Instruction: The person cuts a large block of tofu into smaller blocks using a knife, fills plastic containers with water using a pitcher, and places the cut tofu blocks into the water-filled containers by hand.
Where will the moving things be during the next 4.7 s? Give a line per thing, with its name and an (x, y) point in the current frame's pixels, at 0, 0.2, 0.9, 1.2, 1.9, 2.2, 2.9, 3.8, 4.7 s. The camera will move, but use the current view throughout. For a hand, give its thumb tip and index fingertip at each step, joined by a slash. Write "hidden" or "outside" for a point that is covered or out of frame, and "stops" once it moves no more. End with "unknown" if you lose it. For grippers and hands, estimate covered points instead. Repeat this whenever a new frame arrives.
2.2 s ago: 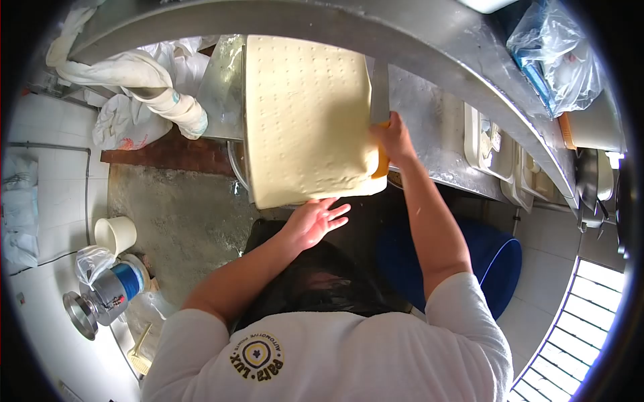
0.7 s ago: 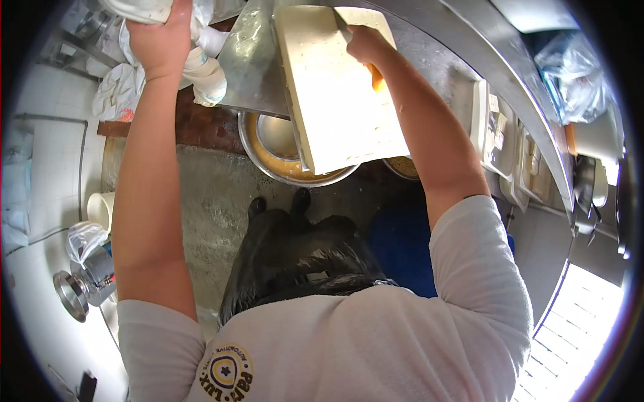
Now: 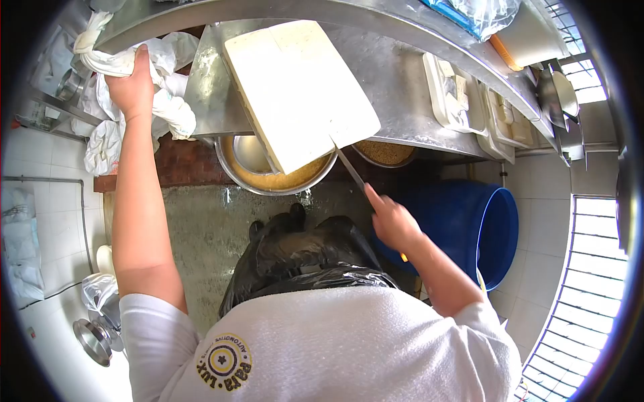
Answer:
long knife with orange handle: (360, 183) (390, 215) (314, 40) (314, 44) (392, 189) (355, 167) (251, 52) (363, 242) (310, 42)
large tofu slab on a tray: (300, 90) (300, 90) (300, 90) (300, 90) (300, 90) (300, 90) (300, 90) (300, 90) (297, 114)
left hand: (145, 44)/(127, 43) (144, 41)/(124, 45) (143, 46)/(125, 49) (145, 44)/(128, 46) (144, 44)/(127, 49) (144, 44)/(122, 50) (150, 49)/(129, 46) (177, 113)/(164, 107) (291, 185)/(295, 184)
right hand: (378, 216)/(371, 187) (413, 254)/(408, 225) (317, 42)/(309, 24) (321, 48)/(311, 32) (408, 222)/(404, 193) (378, 209)/(375, 178) (257, 56)/(250, 38) (374, 286)/(379, 262) (301, 51)/(311, 43)

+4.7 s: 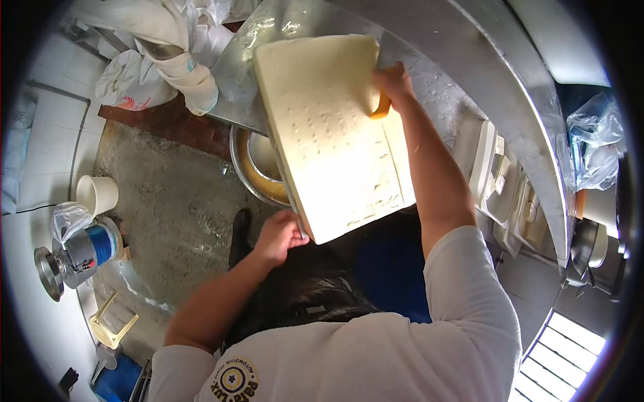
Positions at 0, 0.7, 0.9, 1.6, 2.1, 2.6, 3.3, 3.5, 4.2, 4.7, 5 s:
long knife with orange handle: (385, 62) (439, 159) (414, 239) (382, 88) (376, 105) (348, 223) (347, 95) (347, 72) (299, 249) (305, 113) (311, 56)
large tofu slab on a tray: (334, 133) (348, 114) (353, 117) stops
left hand: (297, 219)/(303, 218) (372, 200)/(370, 185) (301, 177)/(296, 172) outside outside outside outside outside outside outside outside
right hand: (372, 68)/(385, 63) (426, 184)/(435, 175) (398, 282)/(406, 272) (384, 102)/(394, 71) (376, 130)/(378, 101) (341, 269)/(355, 233) (343, 119)/(360, 88) (345, 90)/(356, 59) (287, 307)/(306, 277) (298, 147)/(321, 111) (308, 70)/(323, 41)

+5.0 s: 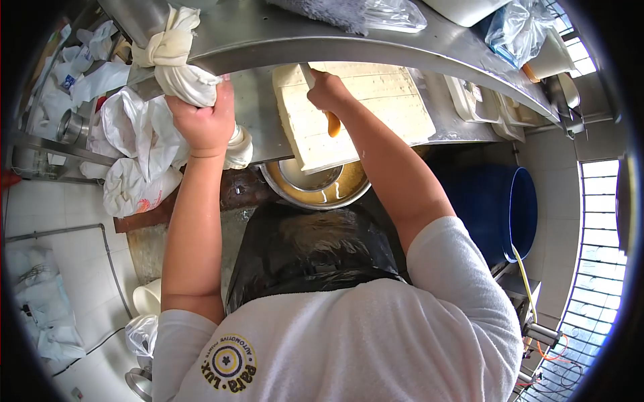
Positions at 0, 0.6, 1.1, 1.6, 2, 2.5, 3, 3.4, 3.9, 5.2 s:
long knife with orange handle: (312, 82) (351, 200) (417, 194) (400, 91) (394, 85) (418, 139) (454, 169) (414, 81) (413, 86) hidden
left hand: (222, 75)/(205, 67) (233, 74)/(193, 80) (234, 70)/(212, 69) (226, 65)/(207, 61) (221, 66)/(206, 62) (222, 68)/(204, 66) (218, 67)/(193, 65) (215, 66)/(194, 65) (219, 65)/(195, 65) (281, 170)/(277, 179)
right hand: (319, 93)/(311, 67) (365, 232)/(359, 199) (425, 236)/(430, 205) (408, 106)/(403, 84) (400, 91)/(388, 69) (428, 154)/(418, 132) (469, 205)/(467, 179) (421, 90)/(413, 70) (425, 99)/(412, 83) (423, 337)/(424, 338)

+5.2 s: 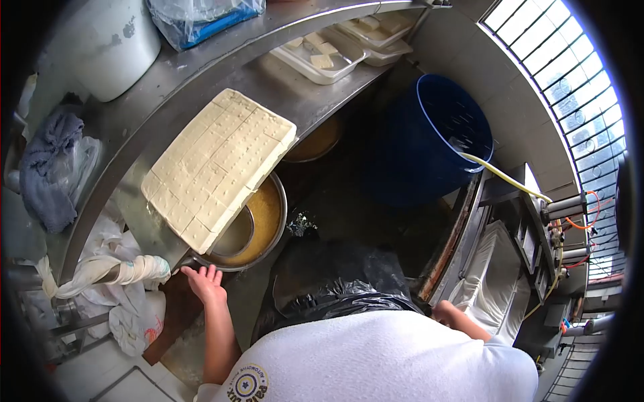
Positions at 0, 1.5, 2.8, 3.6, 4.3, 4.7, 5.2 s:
white plastic tub with a few tofu blocks: (317, 55) (317, 55) (327, 58) (329, 70) stops
white cut-jug pitcher: hidden (460, 129) (460, 129) (450, 141) (442, 152) (414, 142) (410, 131)
left hand: (184, 267)/(195, 269) (293, 161)/(293, 166) (321, 131)/(316, 138) (355, 106)/(347, 91) (347, 99)/(338, 99) (381, 65)/(374, 56) (370, 51)/(369, 54)
right hand: (434, 305)/(438, 304) (374, 40)/(375, 44) (329, 78)/(327, 71) (453, 144)/(457, 149) (419, 142)/(421, 151) (408, 134)/(412, 135) (412, 133)/(412, 133)

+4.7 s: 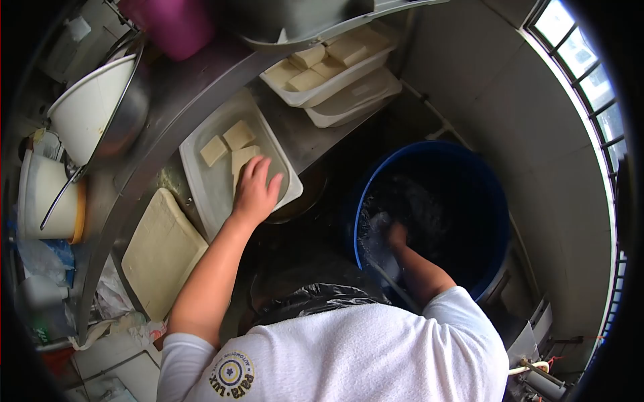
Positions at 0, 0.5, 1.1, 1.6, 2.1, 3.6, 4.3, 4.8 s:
white plastic tub full of tofu blocks: (324, 65) (333, 66) (318, 85) (304, 92) (301, 104) stops
empty white plastic tub: (354, 98) (359, 94) (357, 124) (347, 140) stops
white cut-jug pitcher: (380, 241) (377, 225) (395, 225) (436, 194) (393, 111) (438, 239) stops
left hand: (279, 175)/(269, 159) (314, 108)/(317, 111) (321, 152)/(328, 153) (357, 131)/(349, 117) (345, 81)/(341, 57) (247, 233)/(250, 229) (143, 307)/(143, 312) (147, 303)/(154, 304)
right hand: (380, 223)/(391, 220) (379, 229)/(388, 221) (405, 221)/(412, 220) (436, 170)/(445, 140) (353, 55)/(364, 40) (415, 201)/(426, 188) (196, 267)/(190, 258) (196, 258)/(190, 252)

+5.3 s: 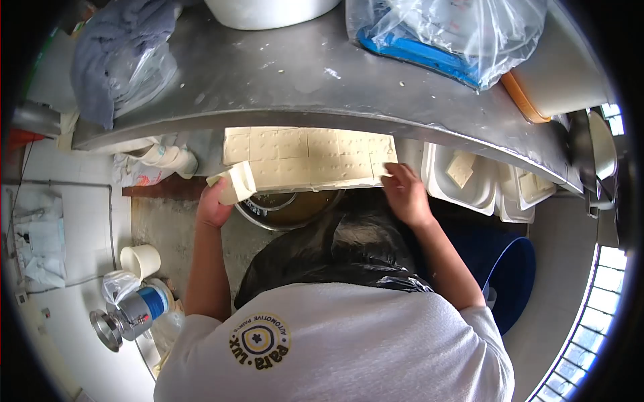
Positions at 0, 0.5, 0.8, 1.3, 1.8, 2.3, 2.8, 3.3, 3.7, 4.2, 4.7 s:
small cut tofu block: (234, 183) (367, 163) (441, 172) (443, 162) (443, 158) (443, 158) (443, 158) (443, 158) (443, 158) hidden hidden
left hand: (221, 179)/(232, 170) (360, 147)/(363, 140) (372, 160)/(375, 159) (308, 177)/(310, 178) (301, 187)/(303, 193) (354, 189)/(349, 194) (431, 203)/(424, 193) (429, 220)/(424, 216) (410, 297)/(408, 291) (304, 398)/(306, 389) outside
right hand: (385, 179)/(387, 167) (364, 172)/(379, 139) (453, 166)/(449, 159) (444, 144)/(444, 141) (460, 153)/(468, 148) (558, 216)/(562, 216) (508, 233)/(522, 229) (473, 264)/(473, 259) (388, 346)/(388, 343) (240, 377)/(240, 377) outside

